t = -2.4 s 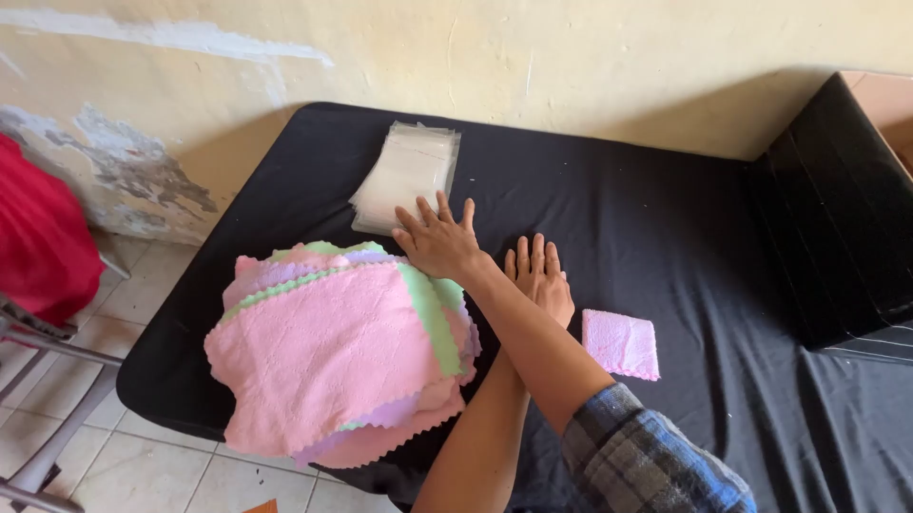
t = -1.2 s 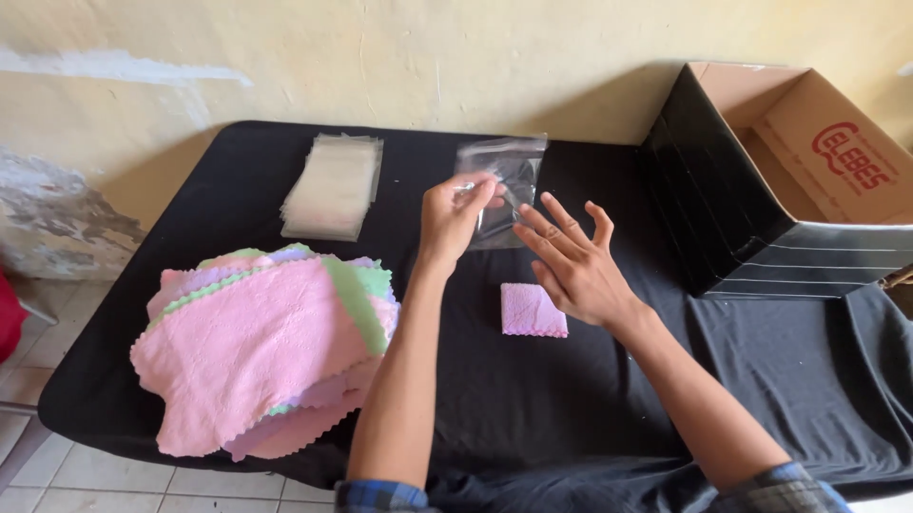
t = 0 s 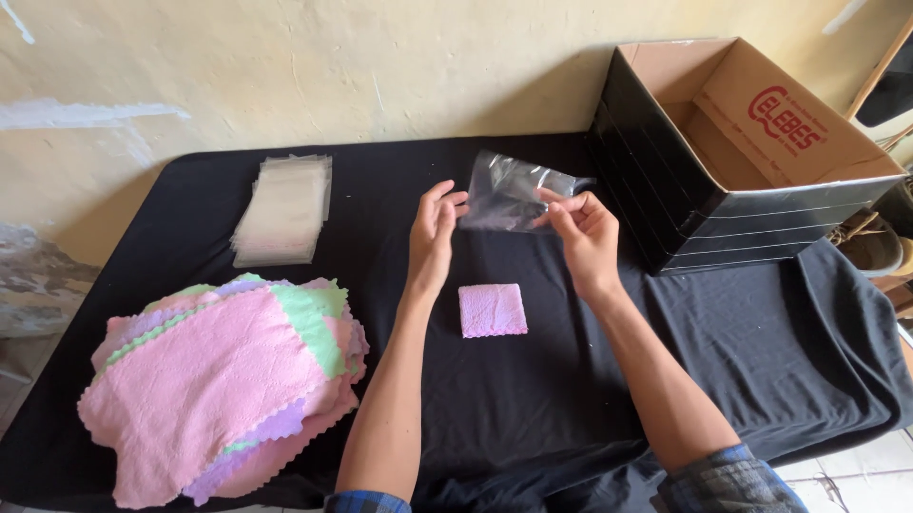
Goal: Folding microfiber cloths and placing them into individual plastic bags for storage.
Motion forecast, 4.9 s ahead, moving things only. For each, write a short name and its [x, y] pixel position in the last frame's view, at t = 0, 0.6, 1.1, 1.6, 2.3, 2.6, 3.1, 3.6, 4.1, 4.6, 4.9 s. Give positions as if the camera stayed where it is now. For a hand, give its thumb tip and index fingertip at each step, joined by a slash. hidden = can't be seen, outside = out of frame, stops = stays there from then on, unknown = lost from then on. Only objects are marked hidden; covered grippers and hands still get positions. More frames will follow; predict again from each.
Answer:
clear plastic bag: [516, 195] [455, 216] [445, 218] [416, 217] [402, 220] [401, 219] [406, 220] [425, 211] [451, 197] [464, 190] [473, 194]
folded lilac microfiber cloth: [492, 309] [492, 309] [492, 309] [492, 309] [490, 307] [493, 299] [519, 259] [493, 264] [511, 239] [504, 251] [506, 255]
left hand: [452, 201]/[453, 184] [459, 199]/[428, 158] [422, 193]/[422, 163] [372, 193]/[383, 168] [353, 197]/[367, 175] [351, 196]/[364, 173] [368, 195]/[368, 170] [410, 201]/[397, 156] [455, 205]/[449, 164] [459, 210]/[454, 162] [485, 224]/[473, 164]
right hand: [551, 206]/[555, 213] [511, 230]/[494, 236] [513, 257]/[477, 220] [513, 251]/[503, 240] [492, 308]/[490, 287] [494, 300]/[490, 287] [523, 241]/[519, 245] [497, 253]/[495, 246] [520, 231]/[526, 215] [510, 248]/[528, 214] [511, 253]/[532, 210]

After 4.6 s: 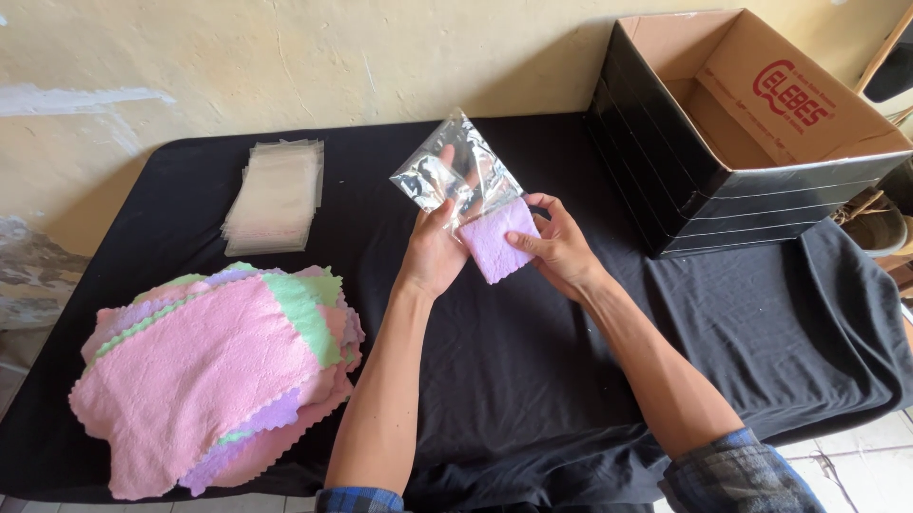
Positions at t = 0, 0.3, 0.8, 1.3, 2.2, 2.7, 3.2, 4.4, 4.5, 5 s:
clear plastic bag: [458, 177] [467, 181] [457, 178] [449, 179] [440, 196] [431, 180] [434, 193] [427, 194] [429, 191] [428, 199]
folded lilac microfiber cloth: [501, 239] [503, 244] [501, 236] [496, 227] [479, 232] [472, 229] [469, 230] [448, 215] [451, 213] [455, 220]
left hand: [452, 198]/[447, 147] [479, 212]/[467, 149] [492, 211]/[460, 159] [483, 216]/[452, 169] [417, 175]/[463, 173] [389, 175]/[447, 169] [394, 182]/[451, 173] [384, 185]/[437, 172] [385, 185]/[440, 168] [370, 188]/[442, 155]
right hand: [506, 236]/[525, 201] [507, 241]/[529, 196] [517, 228]/[544, 189] [532, 222]/[536, 183] [508, 242]/[491, 225] [493, 260]/[469, 237] [493, 243]/[479, 226] [464, 282]/[453, 238] stops

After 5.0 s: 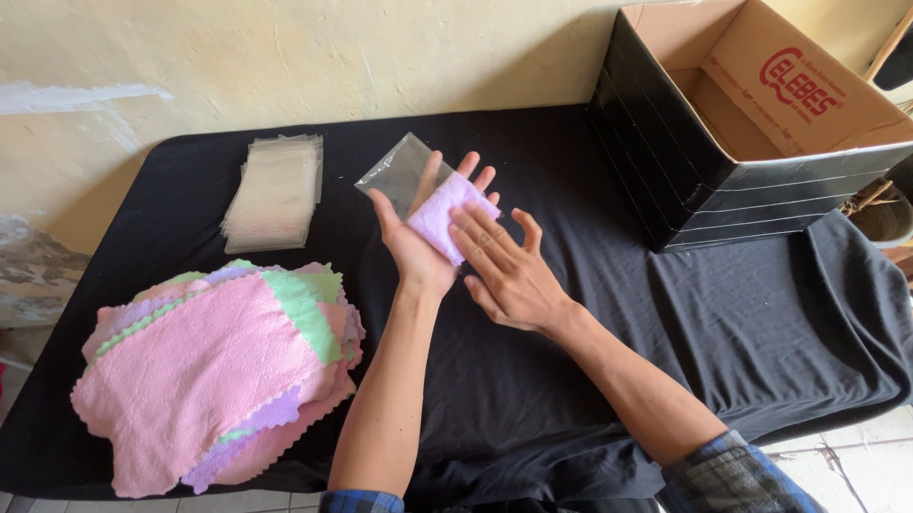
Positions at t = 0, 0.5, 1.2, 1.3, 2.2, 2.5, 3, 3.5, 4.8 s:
clear plastic bag: [425, 195] [438, 195] [437, 198] [442, 199] [432, 197] [438, 203] [433, 212] [438, 214] [459, 215]
left hand: [366, 184]/[439, 149] [379, 187]/[457, 151] [378, 183]/[466, 148] [384, 184]/[472, 150] [373, 186]/[457, 146] [384, 187]/[465, 153] [361, 184]/[444, 145] [370, 179]/[452, 145] [373, 189]/[448, 151]

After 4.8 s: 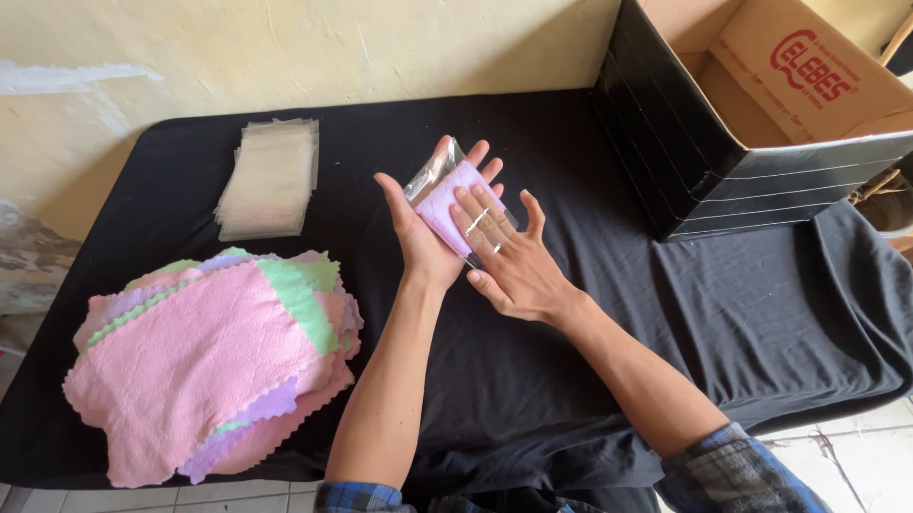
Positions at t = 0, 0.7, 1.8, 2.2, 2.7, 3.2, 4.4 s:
clear plastic bag: [459, 204] [457, 202] [467, 206] [471, 205] [476, 207] [448, 177] [497, 184]
folded lilac microfiber cloth: [458, 207] [456, 203] [459, 196] [461, 193] [464, 198] [426, 177] [492, 212]
left hand: [370, 176]/[448, 136] [389, 169]/[459, 135] unknown
right hand: [468, 278]/[450, 210] [471, 283]/[449, 212] [467, 279]/[453, 205] [467, 277]/[455, 202] [465, 281]/[446, 215] [494, 232]/[487, 188] [514, 192]/[510, 211]

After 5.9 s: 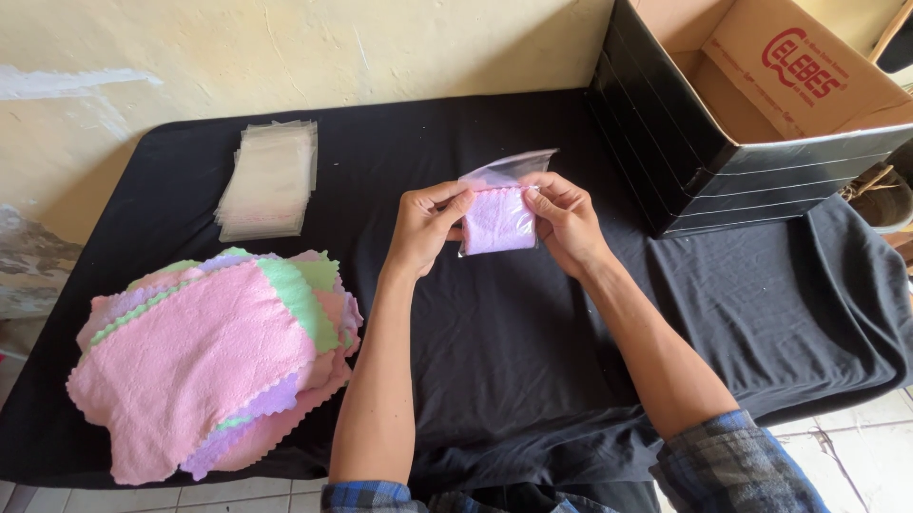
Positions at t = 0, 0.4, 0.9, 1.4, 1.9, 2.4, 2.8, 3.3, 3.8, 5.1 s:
clear plastic bag: [501, 207] [501, 226] [497, 218] [495, 222] [499, 209] [497, 188] [492, 233] [491, 208] [493, 207] [498, 215]
folded lilac microfiber cloth: [499, 219] [501, 228] [497, 218] [495, 222] [499, 209] [497, 191] [492, 233] [491, 208] [493, 208] [498, 215]
left hand: [473, 193]/[479, 183] [469, 195]/[488, 199] [477, 219]/[477, 203] [465, 218]/[478, 207] [496, 226]/[509, 209] [489, 197]/[488, 186] [498, 217]/[487, 207] [475, 185]/[470, 205] [477, 185]/[469, 212] [441, 175]/[470, 182]
right hand: [524, 188]/[518, 185] [538, 194]/[520, 196] [524, 203]/[522, 185] [517, 205]/[506, 203] [533, 196]/[518, 187] [508, 195]/[502, 198] [497, 237]/[499, 234] [507, 188]/[496, 203] [520, 193]/[511, 208] [533, 206]/[513, 209]

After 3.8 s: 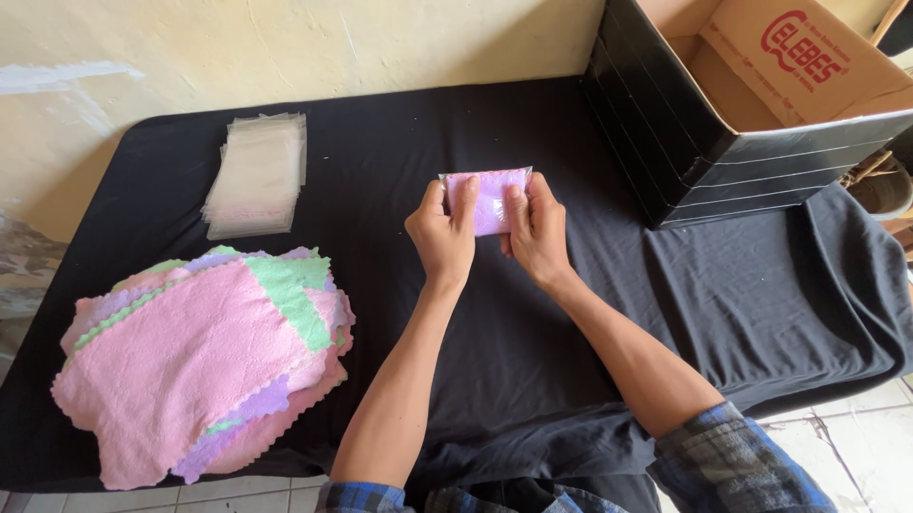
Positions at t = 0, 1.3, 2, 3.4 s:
clear plastic bag: [486, 201] [492, 209] outside hidden
folded lilac microfiber cloth: [486, 202] [492, 209] outside hidden
left hand: [470, 178]/[462, 206] [432, 169]/[463, 175] [458, 204]/[463, 203] [470, 209]/[469, 189]
right hand: [514, 186]/[505, 202] [527, 200]/[507, 202] [731, 32]/[745, 21] [550, 96]/[532, 88]

